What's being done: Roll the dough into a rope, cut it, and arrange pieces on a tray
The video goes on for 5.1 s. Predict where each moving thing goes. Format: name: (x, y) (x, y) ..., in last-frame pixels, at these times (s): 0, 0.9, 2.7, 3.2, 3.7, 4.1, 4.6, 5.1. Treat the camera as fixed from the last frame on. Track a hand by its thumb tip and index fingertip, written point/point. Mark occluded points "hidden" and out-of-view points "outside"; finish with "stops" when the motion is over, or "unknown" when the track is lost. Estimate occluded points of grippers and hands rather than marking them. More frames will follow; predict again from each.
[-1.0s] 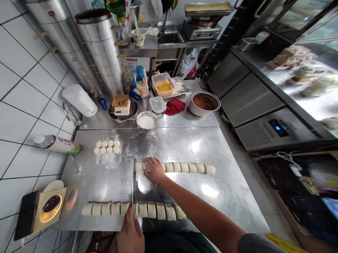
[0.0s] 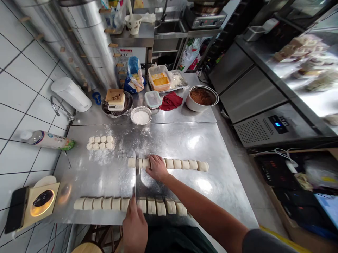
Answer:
steel cleaver: (136, 174) (149, 167) (171, 161) (175, 174) (187, 164) (186, 170) (195, 163) (196, 180)
left hand: (137, 208)/(134, 196) (150, 199)/(147, 187) (176, 197)/(171, 184) (180, 209)/(176, 195) (193, 194)/(187, 182) (194, 205)/(187, 192) (202, 195)/(195, 183) (205, 219)/(197, 203)
right hand: (147, 167)/(146, 157) (157, 169)/(155, 158) (177, 171)/(175, 160) (176, 170)/(175, 161) (187, 173)/(184, 163) (186, 172)/(183, 163) (196, 174)/(193, 164) (195, 174)/(193, 165)

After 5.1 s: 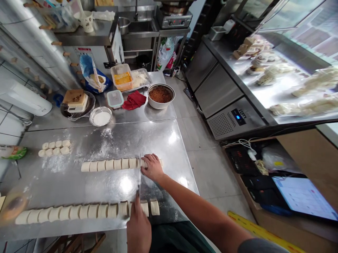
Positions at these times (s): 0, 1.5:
steel cleaver: (140, 174) (161, 159)
left hand: (138, 210)/(137, 196) (163, 187)/(160, 176)
right hand: (142, 168)/(141, 159) (162, 169)/(160, 160)

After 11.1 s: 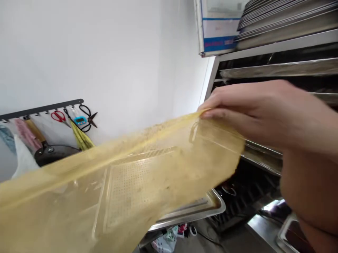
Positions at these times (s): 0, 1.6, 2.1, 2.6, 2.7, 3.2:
tan tray liner sheet: hidden (150, 152) (154, 183) (154, 193) (156, 191) (156, 190)

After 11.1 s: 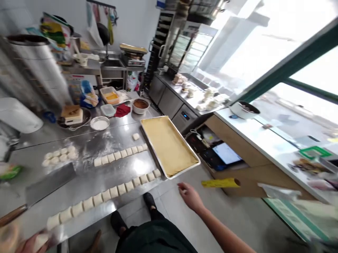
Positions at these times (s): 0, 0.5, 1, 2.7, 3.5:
cut dough piece: hidden hidden (166, 174) (172, 170) (172, 170)
cut dough piece: (157, 173) (161, 172) hidden (198, 158) hidden
cut dough piece: (144, 179) (144, 179) hidden (142, 185) (176, 170)
cut dough piece: (151, 176) (151, 176) (151, 176) hidden (186, 166)
right hand: (181, 190)/(177, 188) (160, 174)/(156, 172) unknown

